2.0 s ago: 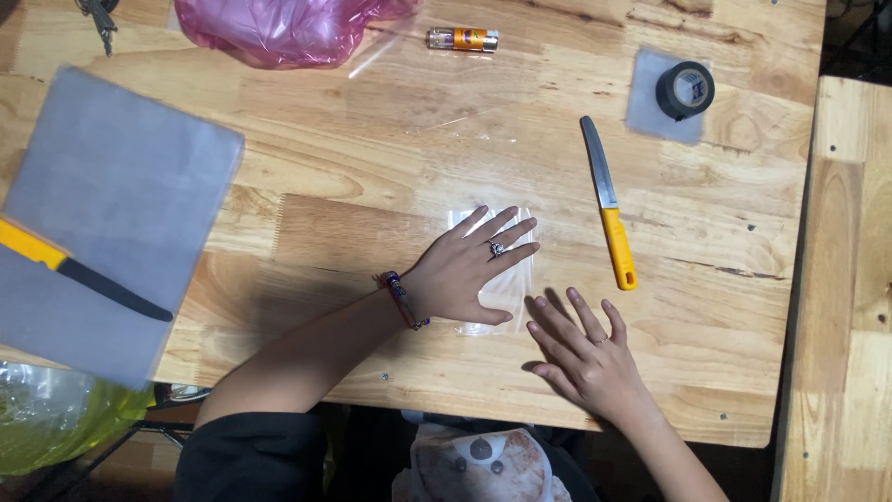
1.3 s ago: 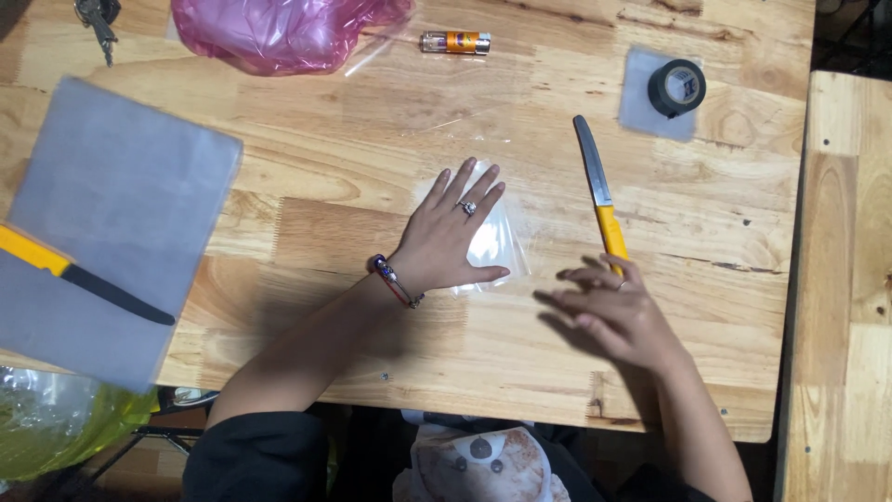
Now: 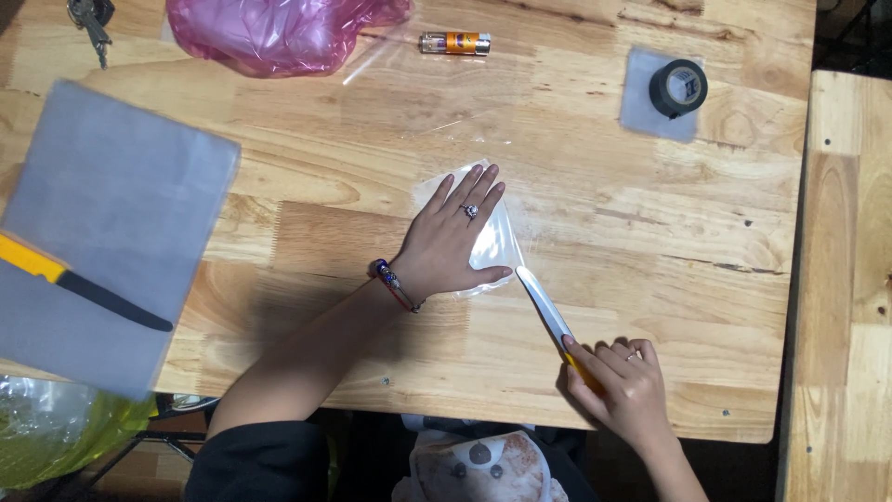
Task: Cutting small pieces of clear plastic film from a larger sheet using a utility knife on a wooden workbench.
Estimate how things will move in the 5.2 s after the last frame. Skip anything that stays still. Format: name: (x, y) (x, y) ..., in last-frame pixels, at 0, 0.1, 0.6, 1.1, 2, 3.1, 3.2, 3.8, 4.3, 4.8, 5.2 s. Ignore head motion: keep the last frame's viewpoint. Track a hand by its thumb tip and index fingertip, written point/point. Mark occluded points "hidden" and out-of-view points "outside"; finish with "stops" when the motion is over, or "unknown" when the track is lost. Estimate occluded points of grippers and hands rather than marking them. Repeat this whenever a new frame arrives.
yellow-handled knife with shiny blade: (564, 342) (560, 337) (554, 339) (535, 304) (542, 316) (541, 302) (544, 303) (530, 277) (534, 283) (522, 272) (525, 265)
right hand: (571, 363)/(568, 338) (568, 356)/(562, 335) (562, 358)/(557, 336) (541, 324)/(539, 305) (550, 336)/(544, 321) (545, 321)/(542, 304) (547, 323)/(543, 304) (531, 298)/(527, 280) (540, 304)/(535, 287) (523, 289)/(521, 270) (530, 282)/(522, 264)

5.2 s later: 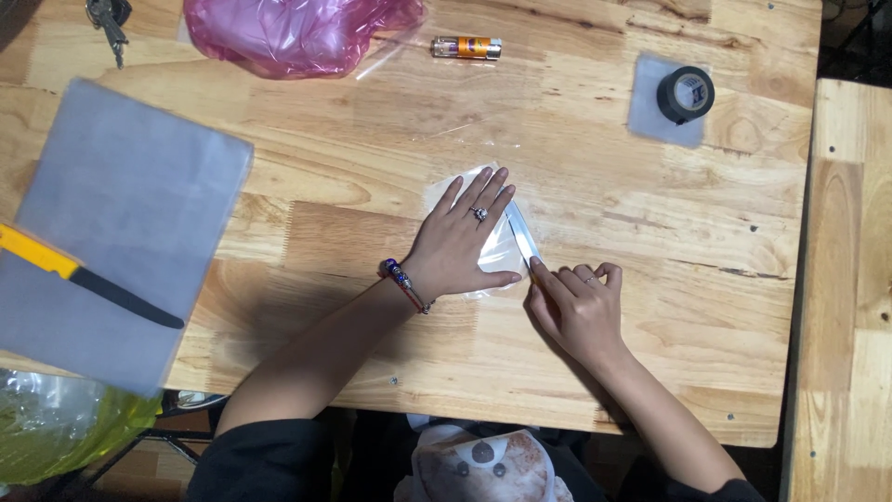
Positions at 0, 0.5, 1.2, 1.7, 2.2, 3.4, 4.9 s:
yellow-handled knife with shiny blade: (534, 266) (562, 267) (560, 269) (530, 240) (528, 238) (573, 223) hidden
orange lighter: (466, 49) (466, 49) (466, 49) (466, 49) (466, 49) (466, 49) (444, 90)
left hand: (519, 280)/(512, 188) (519, 281)/(510, 189) (520, 274)/(511, 188) (520, 277)/(512, 189) (520, 277)/(512, 188) (523, 263)/(511, 186) (383, 25)/(345, 14)
right hand: (538, 284)/(531, 266) (563, 292)/(563, 269) (569, 289)/(563, 268) (531, 261)/(530, 241) (529, 259)/(525, 240) (575, 240)/(575, 218) (474, 96)/(469, 62)

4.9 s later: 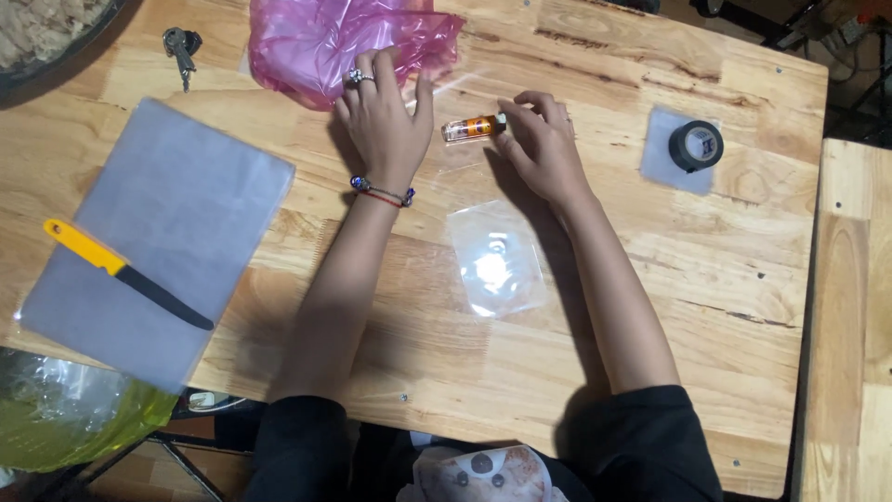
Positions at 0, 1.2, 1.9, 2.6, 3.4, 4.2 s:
small folded clear plastic film: (496, 258) (514, 280) (509, 284) stops
left hand: (425, 70)/(392, 59) (543, 368)/(532, 343) (493, 290)/(509, 259) (485, 249)/(486, 245) (529, 316)/(528, 310) (512, 305)/(517, 284)
right hand: (501, 135)/(498, 105) (566, 310)/(580, 307) (527, 334)/(529, 304) (527, 324)/(511, 303) (530, 323)/(519, 306) (535, 310)/(518, 294)

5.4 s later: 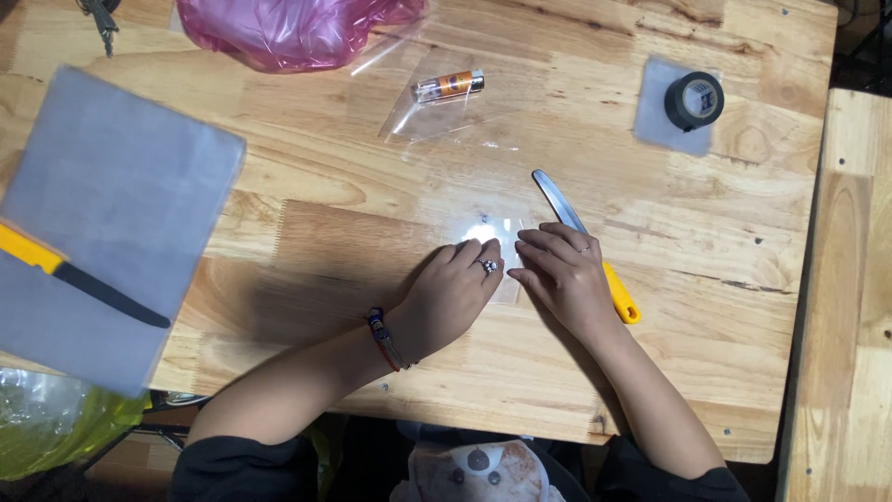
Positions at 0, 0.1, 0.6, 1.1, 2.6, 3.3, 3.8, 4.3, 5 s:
yellow-handled knife with shiny blade: (588, 247) (588, 247) (588, 247) (588, 247) (574, 326) (514, 362) (532, 336) (526, 322) (527, 335)
left hand: (489, 285)/(495, 267) (494, 283)/(496, 266) (502, 292)/(502, 262) (500, 290)/(515, 267) (495, 278)/(518, 262) stops
right hand: (511, 270)/(517, 246) (508, 274)/(516, 242) (506, 292)/(516, 230) (507, 305)/(513, 229) (577, 358)/(582, 325) (527, 386)/(521, 360) (539, 361)/(537, 337) (534, 346)/(532, 325) (535, 358)/(531, 336)

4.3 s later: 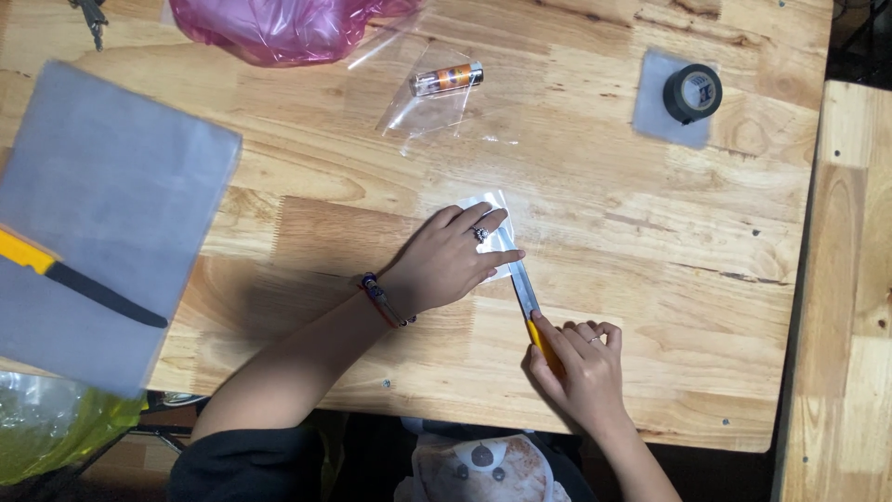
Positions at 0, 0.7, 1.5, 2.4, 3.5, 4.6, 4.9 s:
yellow-handled knife with shiny blade: (531, 317) (532, 330) (533, 305) (520, 288) (528, 286) (546, 238) (558, 239)
left hand: (495, 272)/(524, 255) (501, 272)/(525, 255) (497, 272)/(526, 255) (494, 270)/(514, 253) (494, 273)/(515, 253) (493, 273)/(514, 253) (489, 271)/(519, 230)
right hand: (537, 341)/(535, 319) (537, 353)/(534, 330) (539, 332)/(536, 307) (522, 315)/(519, 287) (533, 315)/(531, 286) (542, 267)/(546, 239) (548, 269)/(561, 240)

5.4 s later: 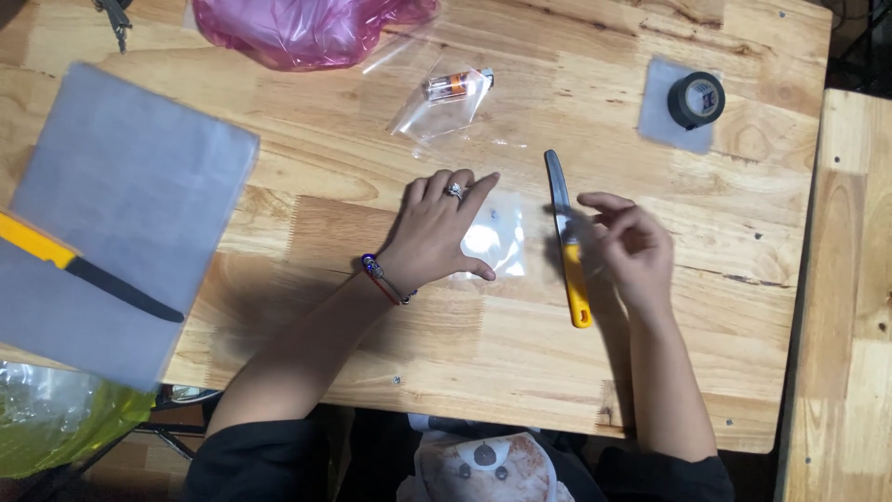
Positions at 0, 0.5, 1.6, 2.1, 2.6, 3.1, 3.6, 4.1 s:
small folded clear plastic film: (491, 237) (497, 258) (664, 93) (679, 105) hidden hidden hidden hidden
black tape roll: (695, 100) (695, 100) (698, 107) (778, 87) (699, 108) (699, 108) (690, 105) (698, 102)
left hand: (491, 281)/(494, 179) (504, 270)/(490, 253) (669, 86)/(658, 79) (663, 87)/(654, 88) (687, 51)/(659, 37) (623, 77)/(620, 25) (649, 127)/(659, 101) (680, 99)/(671, 59)
right hand: (592, 230)/(609, 246) (511, 290)/(513, 235) (688, 132)/(701, 124) (759, 115)/(767, 107) (762, 120)/(755, 93) (791, 115)/(748, 117) (719, 121)/(719, 100) (738, 112)/(733, 100)

